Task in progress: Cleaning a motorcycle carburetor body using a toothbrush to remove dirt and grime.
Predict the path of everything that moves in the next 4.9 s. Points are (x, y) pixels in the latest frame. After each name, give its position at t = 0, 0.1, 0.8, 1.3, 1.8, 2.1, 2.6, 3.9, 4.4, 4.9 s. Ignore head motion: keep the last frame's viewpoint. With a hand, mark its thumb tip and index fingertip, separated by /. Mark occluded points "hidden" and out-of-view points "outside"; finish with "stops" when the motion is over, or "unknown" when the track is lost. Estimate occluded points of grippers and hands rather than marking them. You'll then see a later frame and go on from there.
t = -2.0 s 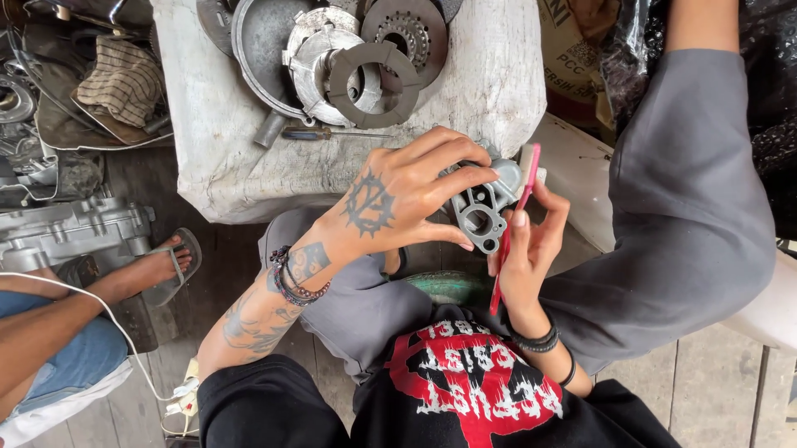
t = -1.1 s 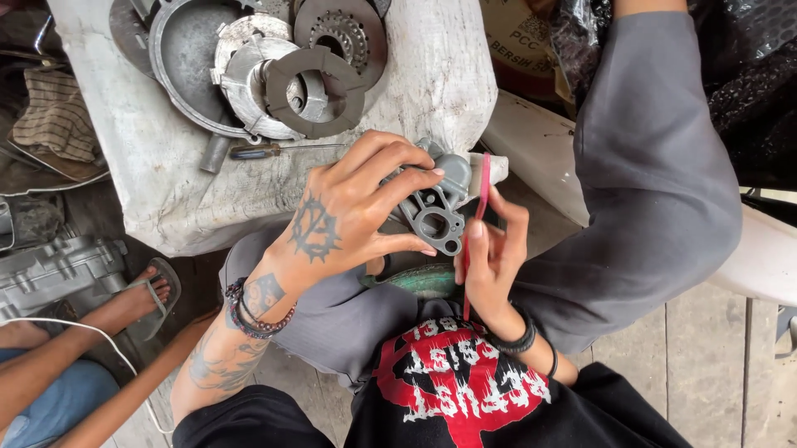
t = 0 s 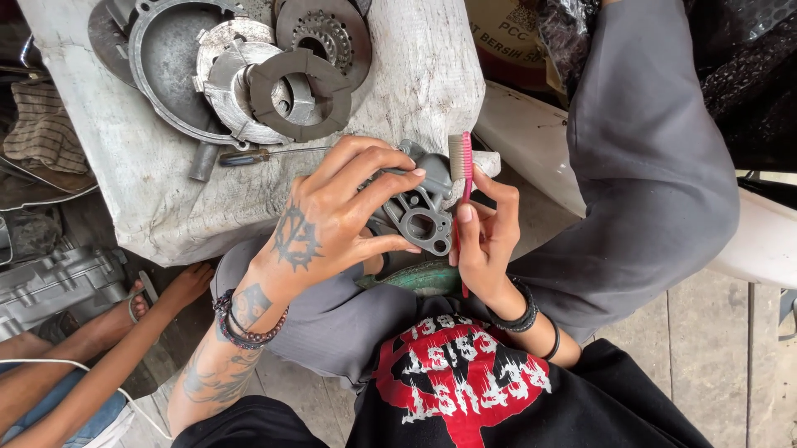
grey metal carburetor body: (420, 203) (418, 203) (426, 214) (421, 222) (422, 223) (420, 223) (423, 217) (425, 216) (406, 207) (404, 228)
pink toothbrush: (466, 214) (466, 220) (491, 217) (474, 208) (476, 210) (513, 230) (566, 148) (509, 167) (487, 191) (468, 238)
left hand: (412, 246)/(418, 178) (407, 246)/(417, 182) (402, 244)/(422, 192) (396, 249)/(424, 177) (396, 251)/(427, 177) (395, 248)/(424, 183) (406, 225)/(422, 194) (408, 229)/(421, 200) (374, 226)/(357, 184) (375, 283)/(385, 201)
right hand: (466, 208)/(477, 175) (465, 218)/(478, 188) (495, 223)/(474, 205) (480, 213)/(457, 196) (483, 214)/(460, 196) (523, 241)/(502, 219) (511, 167)/(496, 158) (481, 225)/(481, 170) (441, 227)/(469, 195) (415, 256)/(435, 186)

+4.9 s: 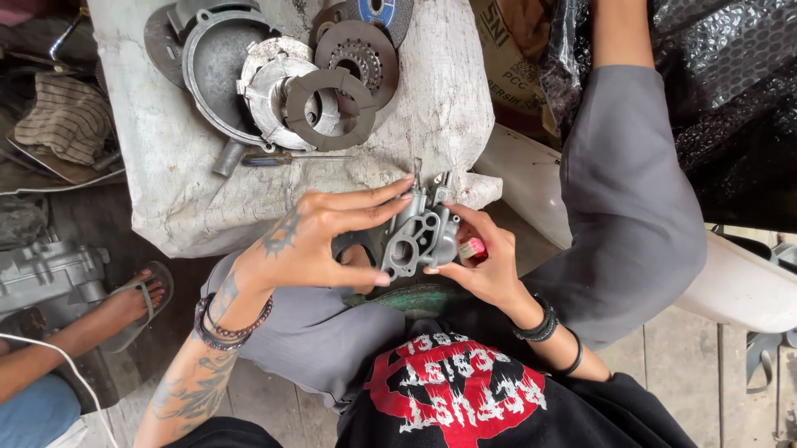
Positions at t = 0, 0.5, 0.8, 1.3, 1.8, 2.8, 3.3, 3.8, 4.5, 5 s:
grey metal carburetor body: (421, 233) (414, 191) (411, 184) (416, 186) (419, 193) stops
pink toothbrush: (476, 250) (473, 247) (470, 232) (494, 231) (478, 249) (508, 225) (527, 167) (536, 174) (582, 161) (486, 249)
left hand: (394, 279)/(413, 203) (374, 231)/(422, 168) (371, 216)/(425, 163) (408, 243)/(425, 169) (406, 248)/(430, 175) (401, 249)/(430, 181) stops
right hand: (424, 264)/(449, 200) (408, 235)/(455, 183) (429, 247)/(471, 189) (483, 228)/(483, 229) (467, 249)/(459, 255) (497, 226)/(480, 215) (488, 191)/(502, 188) (502, 189)/(519, 190) (526, 171)/(537, 174) (475, 227)/(478, 199)

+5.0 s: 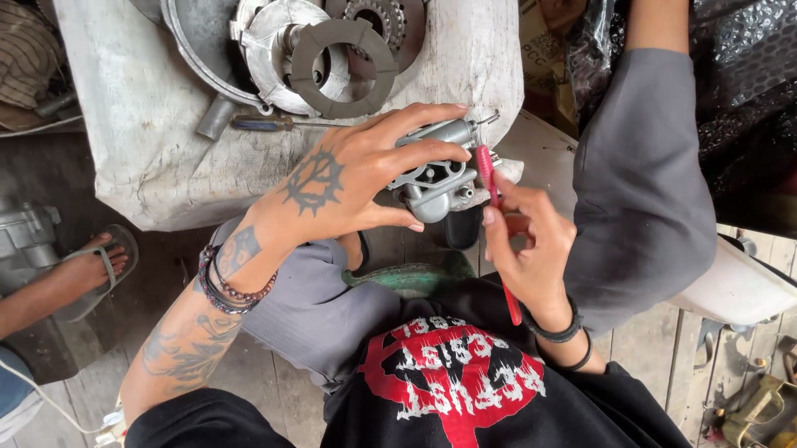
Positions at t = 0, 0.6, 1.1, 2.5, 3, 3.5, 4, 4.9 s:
pink toothbrush: (501, 236) (516, 236) (546, 225) (567, 177) (561, 152) (557, 177) (584, 185) (557, 192)
left hand: (407, 232)/(461, 157) (410, 236)/(466, 164) (409, 237)/(466, 166) (417, 236)/(450, 123) (419, 228)/(448, 130) (420, 234)/(442, 129) (413, 232)/(445, 132) (410, 234)/(446, 136)
right hand: (490, 212)/(497, 183) (506, 218)/(514, 195) (539, 202)/(553, 175) (546, 175)/(546, 169) (526, 161)/(513, 152) (524, 177)/(514, 171) (538, 175)/(530, 170) (516, 194)/(505, 186)

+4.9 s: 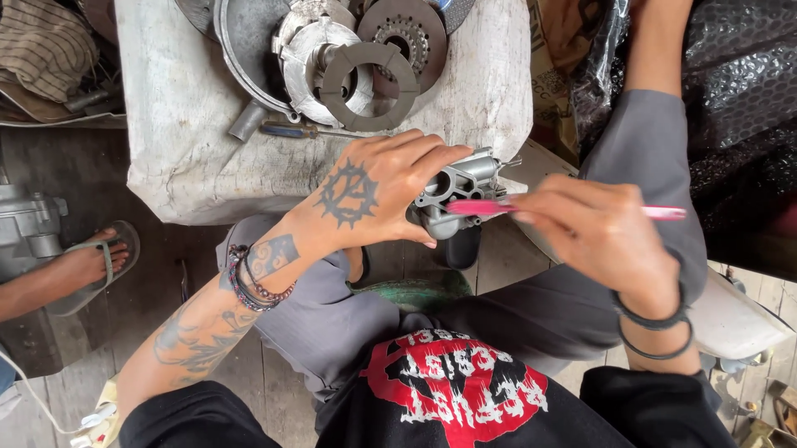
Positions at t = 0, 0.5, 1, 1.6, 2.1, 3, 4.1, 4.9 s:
grey metal carburetor body: (458, 194) (454, 190) (447, 199) (441, 195) (446, 196) (456, 185) (468, 201) (460, 203)
pink toothbrush: (567, 210) (641, 145) (588, 97) (604, 87) (608, 102) (554, 104) (634, 97) (597, 133)
left hand: (423, 242)/(466, 151) (422, 241)/(463, 146) (428, 249)/(455, 156) (424, 248)/(450, 153) (424, 243)/(458, 155) (436, 226)/(465, 140) (452, 241)/(485, 158) (442, 235)/(477, 160)
right hand: (527, 210)/(518, 202) (606, 144)/(602, 134) (526, 132)/(550, 127) (529, 123)/(556, 116) (534, 141)/(561, 130) (507, 132)/(530, 130) (564, 123)/(587, 126) (502, 181)/(541, 174)

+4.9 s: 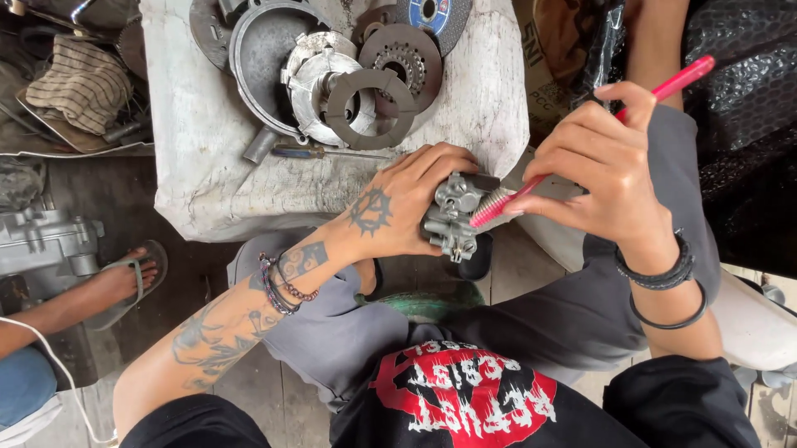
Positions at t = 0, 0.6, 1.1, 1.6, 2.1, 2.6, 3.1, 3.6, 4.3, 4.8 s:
grey metal carburetor body: (458, 217) (489, 209) (491, 211) (490, 205) (490, 205) (493, 204) (512, 203) (517, 205) (504, 202) (502, 200)
pink toothbrush: (588, 144) (599, 143) (641, 124) (614, 161) (604, 168) (618, 169) (636, 177) (643, 182) (680, 148) (623, 151)
left hand: (442, 248)/(472, 174) (485, 227)/(489, 165) (480, 231)/(493, 169) (483, 234)/(491, 165) (479, 232)/(488, 166) (490, 225)/(487, 160) (501, 235)/(500, 156) (506, 239)/(515, 152) (499, 234)/(501, 156) (500, 231)/(500, 154)
right hand: (497, 194)/(535, 186) (524, 164)/(559, 166) (558, 129)/(591, 139) (538, 183)/(564, 179) (507, 211)/(545, 194) (507, 179)/(560, 173) (553, 178)/(601, 179) (557, 189)/(605, 185) (583, 173)/(629, 167) (537, 196)/(567, 176)

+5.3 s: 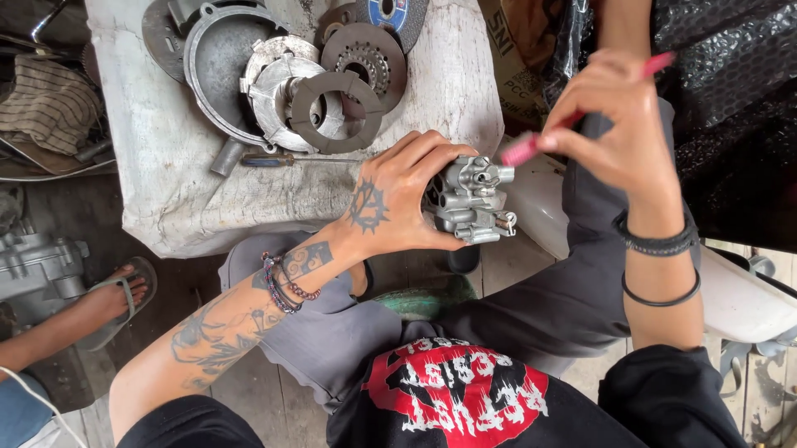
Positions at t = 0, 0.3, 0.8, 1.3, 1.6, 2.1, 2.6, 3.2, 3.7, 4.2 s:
grey metal carburetor body: (471, 200) (466, 199) (466, 205) (466, 214) (467, 210) (463, 214) (457, 204) (448, 193) (411, 147) (429, 172)
pink toothbrush: (588, 109) (560, 127) (619, 97) (571, 134) (642, 111) (569, 131) (624, 92) (588, 121) (539, 159) (577, 159)
left hand: (463, 226)/(474, 155) (458, 229)/(474, 152) (453, 232)/(479, 143) (443, 233)/(483, 140) (445, 237)/(479, 139) (442, 238)/(476, 140) (439, 235)/(464, 162) (439, 230)/(454, 148) (427, 191)/(405, 126) (441, 222)/(405, 129)
right hand: (534, 144)/(552, 137) (516, 178)/(534, 160) (541, 142)/(568, 127) (494, 194)/(526, 162) (534, 157)/(589, 134) (487, 187)/(521, 159) (546, 122)/(584, 113) (501, 170)/(539, 148) (504, 150)/(504, 154) (531, 161)/(532, 158)

